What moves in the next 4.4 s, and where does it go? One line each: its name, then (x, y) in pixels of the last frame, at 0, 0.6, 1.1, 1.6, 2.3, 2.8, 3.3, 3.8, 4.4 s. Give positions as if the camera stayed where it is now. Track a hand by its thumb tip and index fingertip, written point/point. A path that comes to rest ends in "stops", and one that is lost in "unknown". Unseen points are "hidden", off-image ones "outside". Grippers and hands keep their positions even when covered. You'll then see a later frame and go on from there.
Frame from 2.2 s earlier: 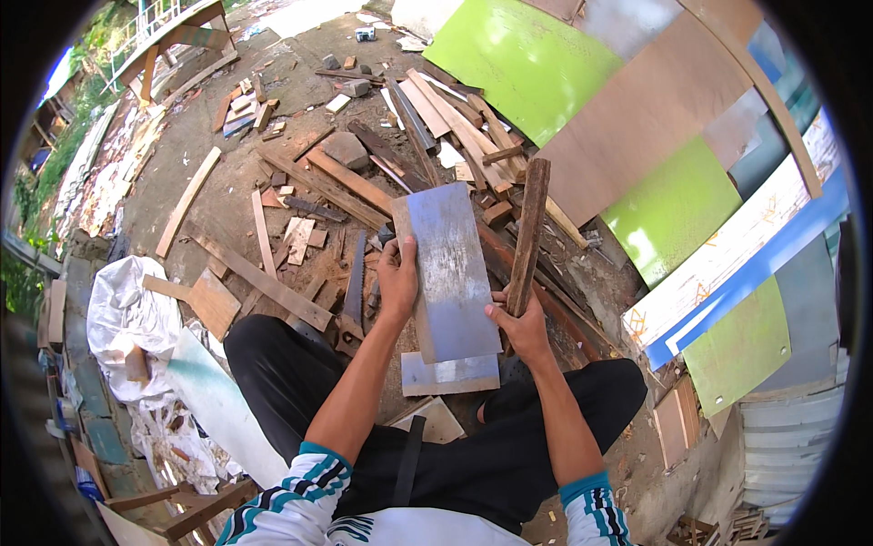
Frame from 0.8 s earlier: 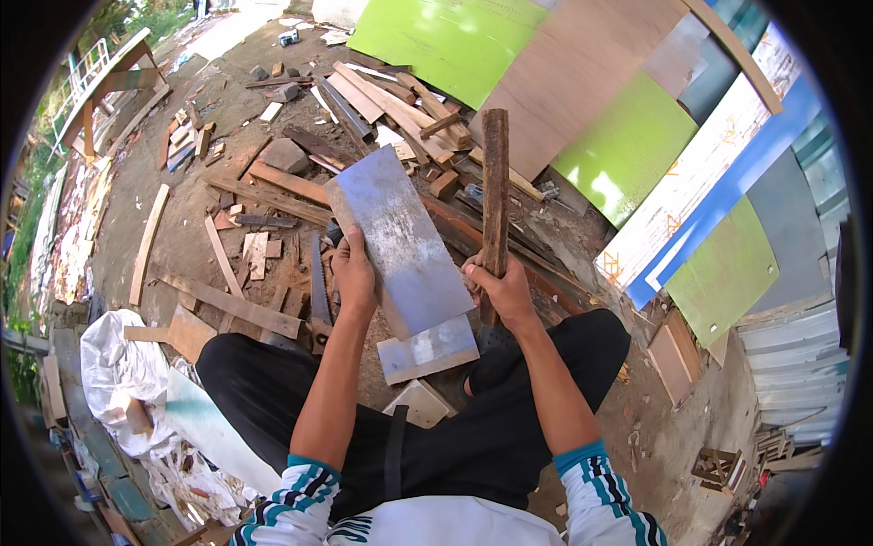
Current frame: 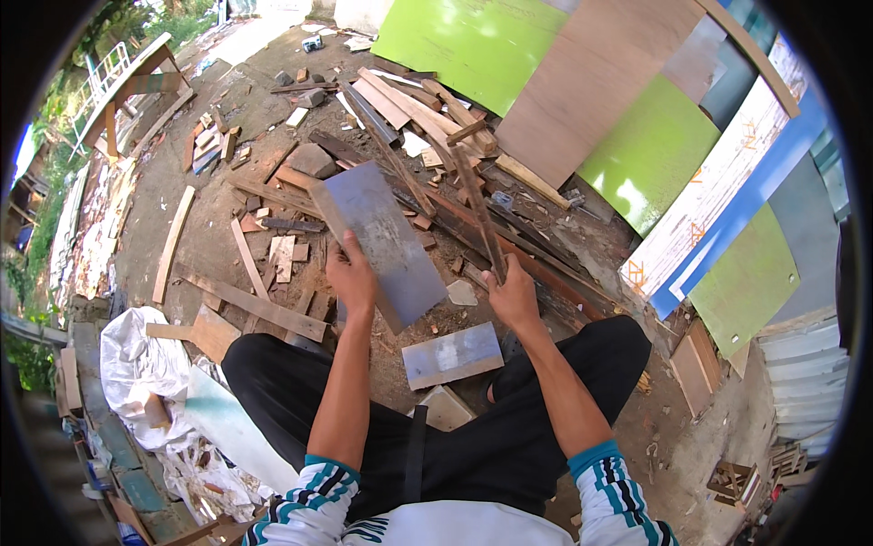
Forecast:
large blue-and-white plywood panel: (378, 246) (342, 235) (346, 235) (393, 259) (415, 250) (441, 248) (435, 238) (412, 250) (400, 229)
dark brown wooden stick: (480, 218) (441, 246) (462, 291) (445, 244) (460, 228) (475, 219) (471, 220) (450, 230) (464, 215)
left hand: (346, 234)/(354, 236) (313, 243)/(324, 242) (317, 241)/(324, 238) (356, 244)/(355, 239) (440, 289)/(430, 256) (463, 306)/(448, 273) (452, 292)/(438, 264) (430, 284)/(419, 277) (433, 293)/(424, 284)
right hand: (481, 272)/(496, 271) (446, 296)/(458, 301) (456, 306)/(469, 314) (443, 284)/(450, 280) (457, 277)/(461, 270) (466, 271)/(471, 267) (464, 271)/(468, 267) (452, 281)/(457, 272) (446, 267)/(450, 261)

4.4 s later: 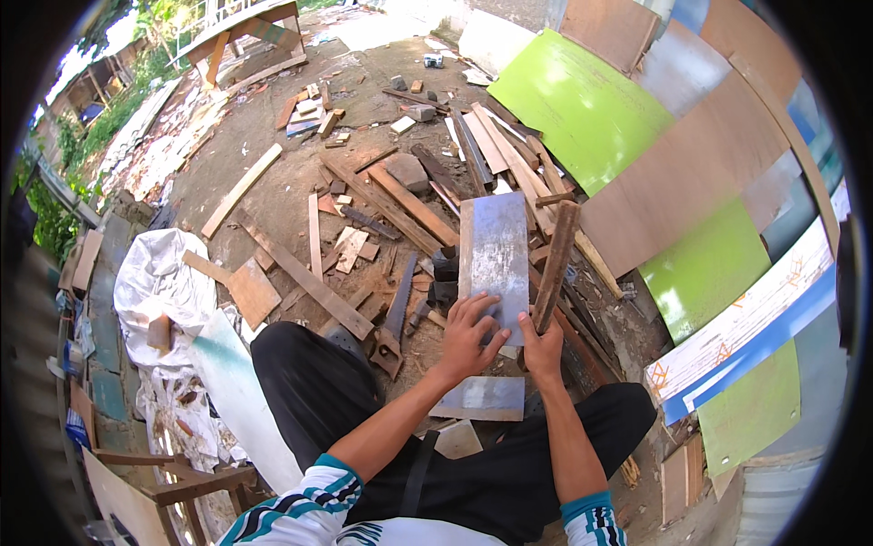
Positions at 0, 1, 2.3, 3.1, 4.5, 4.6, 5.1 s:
large blue-and-white plywood panel: (494, 268) (491, 256) (459, 290) (482, 285) (438, 305) (439, 306) (436, 314)
dark brown wooden stick: (551, 276) (553, 267) (502, 277) (457, 301) (422, 313) (421, 314) (447, 296)
left hand: (504, 333)/(498, 323) (482, 306)/(459, 297) (436, 267)/(427, 248) (424, 267)/(449, 261) (389, 264)/(390, 270) (391, 266)/(390, 273) (390, 251)/(385, 237)
right hand: (521, 315)/(524, 311) (518, 311)/(523, 306) (494, 325)/(504, 318) (465, 348)/(480, 322) (475, 350)/(470, 320) (471, 356)/(467, 323) (482, 365)/(482, 328)

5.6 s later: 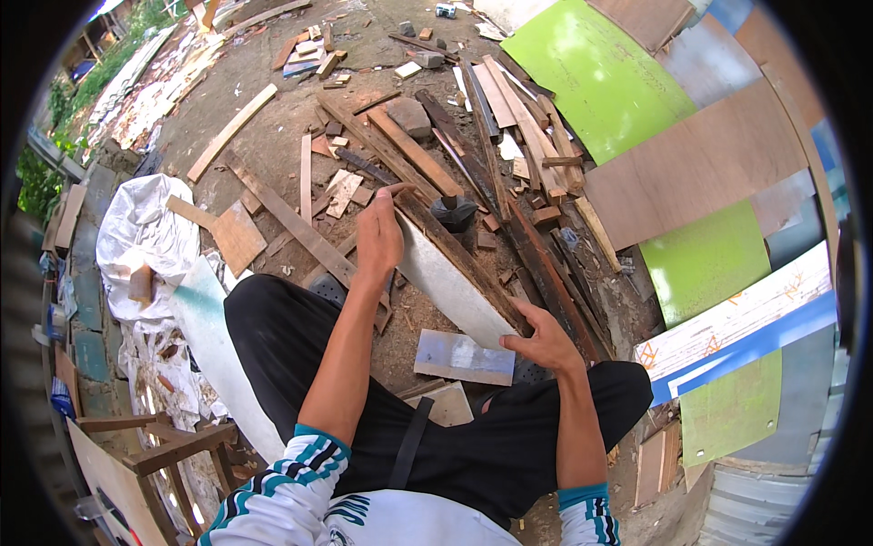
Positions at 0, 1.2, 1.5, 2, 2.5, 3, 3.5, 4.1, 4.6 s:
large blue-and-white plywood panel: (447, 283) (435, 307) (426, 308) (419, 317) (466, 321) (531, 387) (553, 389) (476, 377) (452, 386)
dark brown wooden stick: (461, 259) (444, 272) (429, 265) (415, 281) hidden hidden hidden hidden hidden
low slatted wooden stool: (443, 405) (443, 405) (443, 405) (443, 405) (443, 405) (430, 429) (433, 363) (421, 367) (396, 375)
left hand: (384, 187)/(410, 186) (380, 218)/(378, 235) (372, 216)/(370, 236) (370, 249)/(372, 271) (421, 365)/(402, 364) (440, 421)/(410, 408) (448, 348)/(418, 342) (426, 346)/(418, 327) (429, 348)/(426, 330)
right hand: (501, 341)/(501, 299) (472, 312)/(490, 307) (435, 295)/(463, 286) (427, 303)/(454, 309) (500, 311)/(510, 339) (568, 369)/(551, 398) (587, 373)/(572, 402) (503, 361)/(504, 384) (475, 379)/(478, 394)

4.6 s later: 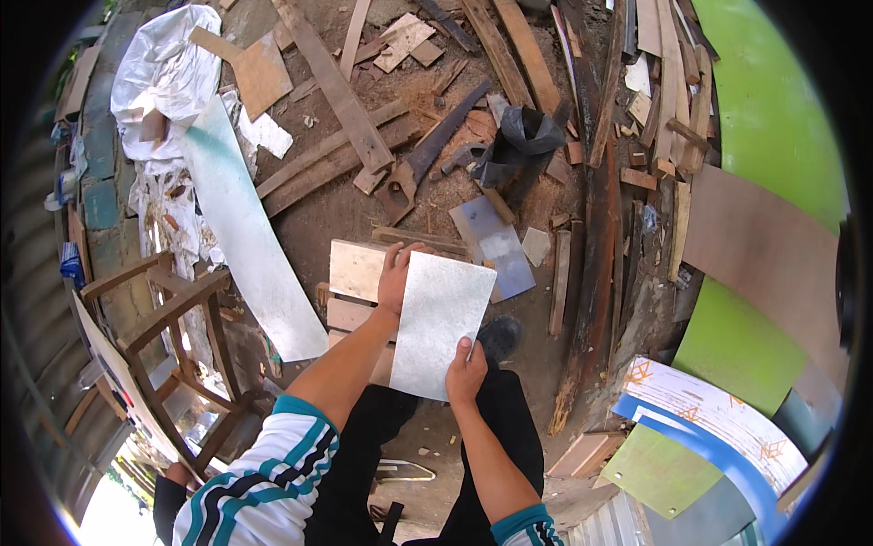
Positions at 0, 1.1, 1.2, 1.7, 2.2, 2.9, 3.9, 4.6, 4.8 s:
large blue-and-white plywood panel: (441, 325) (429, 305) (425, 303) (409, 314) (417, 315) stops
low slatted wooden stool: (379, 314) (395, 325) stops
hammer with wooden handle: (492, 197) (492, 197) (492, 197) (492, 197) (492, 197) (492, 197) (493, 221) (532, 277) (532, 277)
black plastic bag: (518, 145) (518, 145) (518, 145) (518, 145) (518, 145) (508, 156) (513, 170) (513, 170) (526, 146)
left hand: (434, 277)/(438, 257) (412, 231)/(406, 204) (395, 220)/(398, 197) (465, 259)/(464, 238) (429, 244)/(424, 220) (380, 229)/(378, 221) stops
right hand: (464, 337)/(462, 346) (460, 306)/(463, 316) (454, 305)/(459, 316) (430, 311)/(445, 325) (487, 284)/(503, 289) (505, 159)/(514, 158) (497, 230)/(511, 214) (525, 172)/(528, 164) (513, 136)/(517, 129)

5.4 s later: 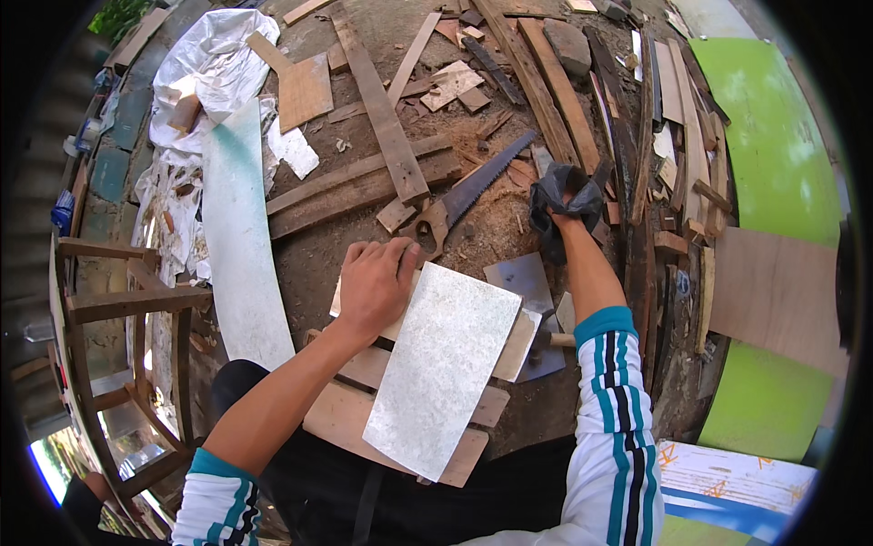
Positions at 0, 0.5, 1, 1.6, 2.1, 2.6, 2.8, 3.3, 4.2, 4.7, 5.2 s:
large blue-and-white plywood panel: (442, 369) (442, 369) (442, 369) (442, 369) (442, 369) (442, 369) (442, 369) (442, 369) (453, 340) (446, 338) (477, 349)
light brown wooden slat: (603, 360) (603, 360) (603, 360) (603, 360) (594, 373) (708, 411) outside (337, 438) (355, 405) (357, 460) (384, 395)
black plastic bag: (563, 209) (583, 210) (567, 210) (572, 217) stops
left hand: (418, 250)/(411, 246) (422, 249)/(415, 245) (416, 248)/(408, 244) (422, 245)/(414, 240) (421, 241)/(411, 234) (403, 234)/(398, 215) (426, 308)/(450, 267) (429, 356)/(414, 310) (405, 334)/(390, 301) (400, 330)/(396, 308) (437, 335)/(420, 303)
right hand: (546, 184)/(553, 177) (568, 183)/(572, 177) (565, 189)/(567, 191) (601, 272)/(604, 276) (597, 326)/(613, 315) (759, 300)/(768, 281) (671, 293)/(648, 257) (449, 297)/(470, 274) (515, 265)/(520, 257) (515, 266)/(516, 259) (543, 276)/(535, 268)

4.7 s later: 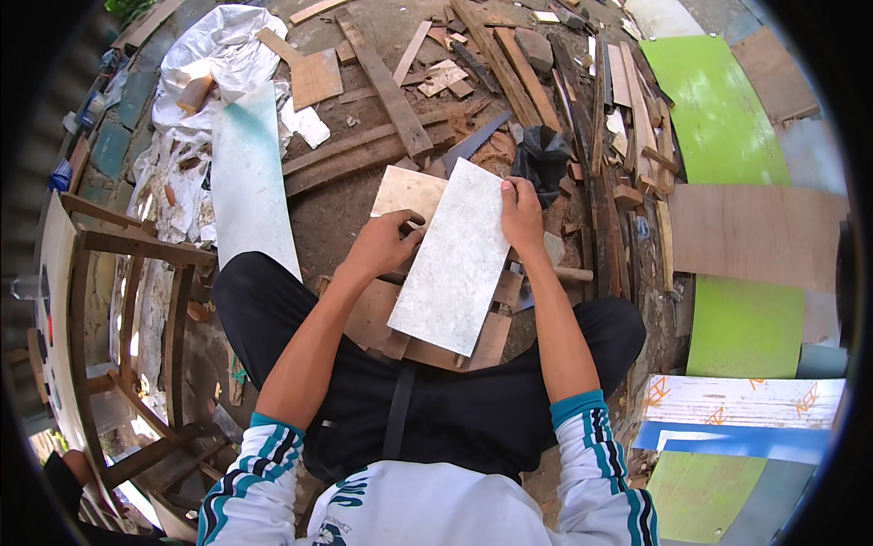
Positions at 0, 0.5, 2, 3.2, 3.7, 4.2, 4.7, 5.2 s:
large blue-and-white plywood panel: (454, 257) (481, 264) (475, 265) (457, 270) (452, 269) (459, 271) (455, 271) (440, 267)
light brown wooden slat: (400, 341) (425, 267) (427, 292) (415, 354) stops
left hand: (425, 233)/(417, 222) (455, 236)/(437, 216) (447, 228)/(435, 212) (480, 191)/(466, 176) (477, 189)/(463, 175) (482, 190)/(467, 176) (487, 195)/(495, 183) (513, 205)/(490, 183)
right hand: (508, 183)/(507, 183) (530, 186)/(522, 190) (507, 225)/(521, 209) (515, 195)/(510, 187) (495, 180)/(486, 190) (501, 186)/(499, 193) (512, 232)/(508, 235) (489, 238)/(495, 235)

